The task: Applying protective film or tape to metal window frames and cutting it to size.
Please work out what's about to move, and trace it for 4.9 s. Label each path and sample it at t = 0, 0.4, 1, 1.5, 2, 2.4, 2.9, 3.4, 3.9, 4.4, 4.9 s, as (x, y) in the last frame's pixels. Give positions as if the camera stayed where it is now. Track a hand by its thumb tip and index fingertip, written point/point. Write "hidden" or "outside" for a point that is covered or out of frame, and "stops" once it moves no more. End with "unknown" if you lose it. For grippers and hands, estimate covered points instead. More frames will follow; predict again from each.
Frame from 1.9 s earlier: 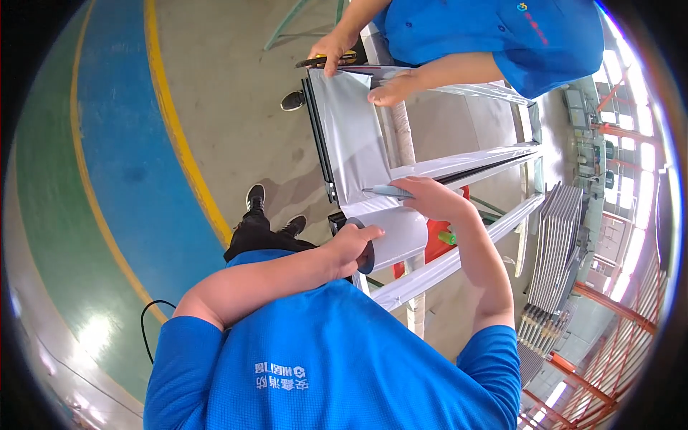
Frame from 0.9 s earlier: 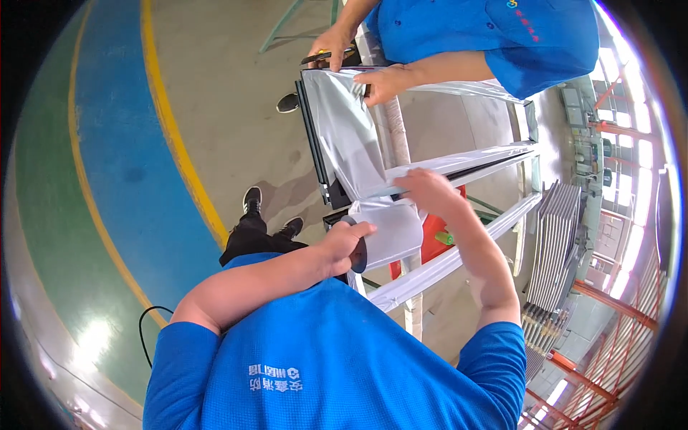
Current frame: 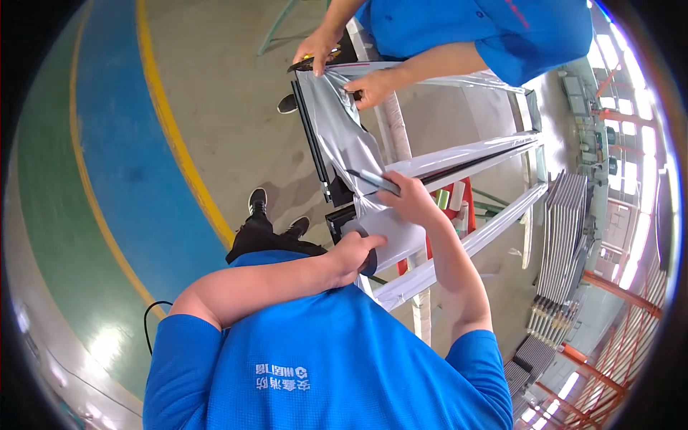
roll of silver-white protective film: (387, 239) (377, 244) (372, 243) (371, 243) (372, 243) (370, 240) (380, 233) (387, 268) (402, 311) (397, 298) (377, 259)
light blue utility knife: (375, 181) (367, 174) (367, 171) (360, 173) (362, 166) (352, 171) (337, 178) (332, 177) (445, 185) (441, 210) (393, 198)
left hand: (384, 238)/(387, 239) (367, 228)/(369, 240) (344, 198)/(340, 207) (333, 203)/(323, 210) (368, 224)/(349, 229) (390, 250)/(382, 249) (378, 227)/(381, 231) (395, 268)/(384, 270) (397, 322)/(385, 315) (374, 319)/(377, 313) (365, 284)/(368, 277)
right hand: (381, 196)/(383, 179) (369, 188)/(375, 176) (369, 186)/(375, 173) (362, 188)/(366, 176) (363, 182)/(369, 167) (356, 186)/(361, 171) (343, 195)/(342, 184) (342, 191)/(344, 188) (440, 194)/(436, 187) (438, 223)/(438, 216) (403, 209)/(402, 195)

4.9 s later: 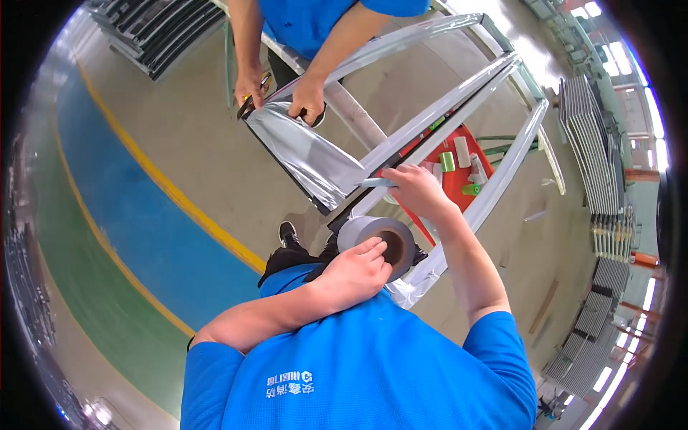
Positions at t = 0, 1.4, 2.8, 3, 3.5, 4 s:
light blue utility knife: (377, 183) (393, 195) (415, 208) (403, 213) (335, 213) (332, 220)
left hand: (375, 275)/(376, 268) (333, 180)/(332, 162) (305, 164)/(330, 169) (305, 170)/(326, 168) (318, 176)/(334, 179) (310, 179)/(319, 177)
right hand: (392, 189)/(385, 176) (394, 212)/(394, 202) (408, 222)/(411, 214) (399, 218)/(401, 209) (350, 223)/(333, 201) (348, 227)/(333, 203)

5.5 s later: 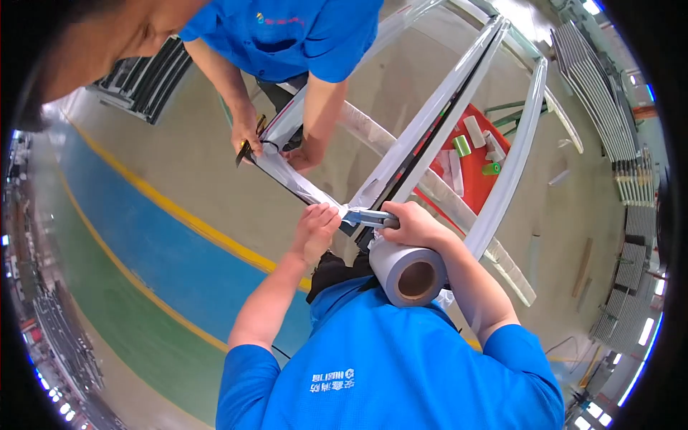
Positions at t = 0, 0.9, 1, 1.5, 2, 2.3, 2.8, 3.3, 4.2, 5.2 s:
roll of silver-white protective film: (409, 273) (410, 270) (410, 269) (413, 271) (415, 272) (403, 280) (386, 316) (416, 347) (518, 348) (552, 314)
light blue utility knife: (371, 218) (383, 212) (384, 211) (398, 210) (397, 212) (389, 216) (411, 265) (478, 345) (492, 392) (562, 325)
left hand: (334, 225)/(336, 220) (355, 250)/(355, 225) (351, 253)/(355, 227) (377, 200)/(363, 176) (333, 234)/(322, 198) (333, 249)/(318, 223) (385, 316)/(387, 291) (413, 341)/(410, 333) (514, 340)/(511, 347) (544, 309)/(540, 311)
right hand: (383, 232)/(384, 220) (395, 227)/(395, 214) (396, 228)/(395, 214) (406, 230)/(406, 217) (408, 231)/(406, 217) (398, 238)/(399, 220) (405, 285)/(413, 275) (466, 351)/(464, 348) (489, 390)/(486, 387) (560, 325)/(556, 321)

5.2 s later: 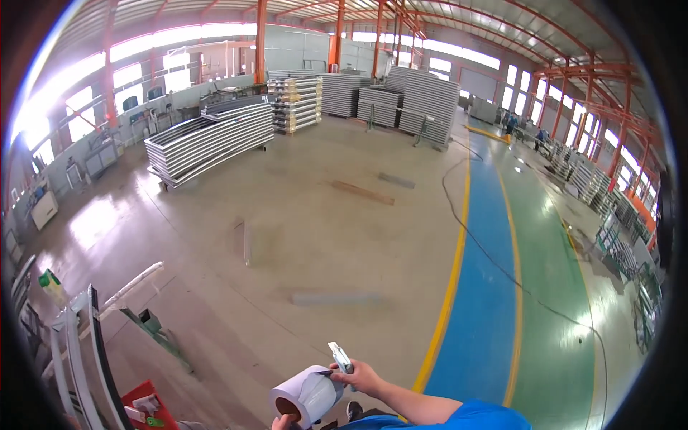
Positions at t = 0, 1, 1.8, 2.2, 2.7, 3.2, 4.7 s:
roll of silver-white protective film: (306, 396) (239, 322) (180, 268) (144, 314) (118, 348) (124, 416) (126, 389)
light blue utility knife: (341, 360) (262, 325) (218, 267) (171, 301) (147, 352) outside (243, 280)
left hand: (290, 414)/(296, 416) (226, 372)/(239, 369) (213, 324)/(223, 316) (184, 360)/(189, 343) (179, 390)/(181, 380) (204, 383)/(200, 378) (160, 348)/(166, 345)
right hand: (331, 376)/(333, 370) (258, 340)/(263, 338) (222, 274)/(221, 276) (177, 312)/(174, 309) (151, 346)/(146, 350) (167, 422)/(172, 429) (238, 281)/(245, 281)

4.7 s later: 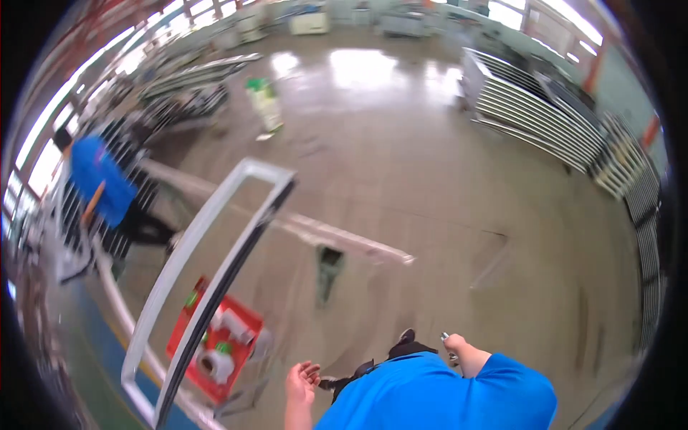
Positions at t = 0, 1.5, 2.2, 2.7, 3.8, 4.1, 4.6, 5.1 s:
light blue utility knife: (448, 344) (510, 275) (551, 211) (560, 201) (569, 107) stops
stacked pair of narrow black window frames: (550, 81) (550, 81) (550, 81) (550, 81) (550, 81) (572, 110) stops
left hand: (298, 364)/(309, 363) (465, 177)/(461, 182) (499, 162)/(495, 164) (540, 133)/(539, 136) (571, 108)/(572, 110) (565, 101)/(566, 103) (567, 104)/(567, 105) (570, 105)/(570, 106)
right hand: (444, 341)/(448, 344) (509, 274)/(506, 279) (551, 209)/(550, 211) (559, 198)/(557, 202) (586, 112)/(584, 113) (592, 116)/(589, 117) (587, 119)/(583, 119) (590, 113)/(587, 113)

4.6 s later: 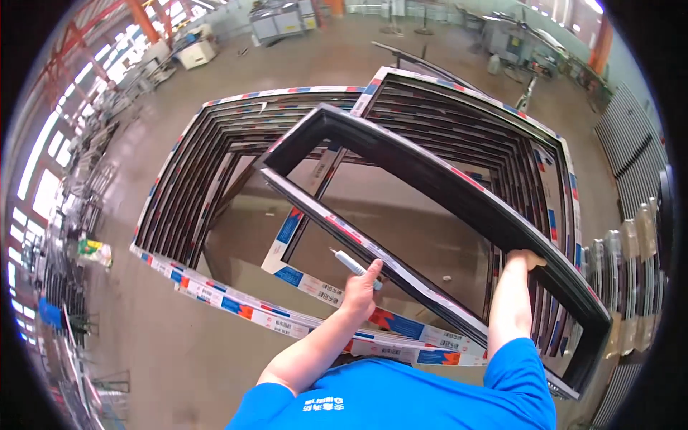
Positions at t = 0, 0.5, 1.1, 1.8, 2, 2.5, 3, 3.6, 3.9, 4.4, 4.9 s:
light blue utility knife: (356, 268) (315, 315) (256, 385) (218, 422) (197, 417) (167, 418) (139, 426) outside outside outside hidden
stacked pair of narrow black window frames: (435, 245) (437, 232) (413, 258) (235, 312) (197, 302) (129, 306) (114, 353) (102, 388) (98, 393) (96, 403) (92, 408)
left hand: (375, 263)/(378, 264) (337, 310)/(336, 313) (266, 382)/(266, 380) (218, 417)/(219, 418) (197, 411)/(199, 413) (163, 412)/(166, 412) (134, 422)/(135, 419) outside outside outside unknown
right hand: (545, 259)/(530, 248) (565, 258)/(555, 241) (586, 337)/(595, 278) unknown

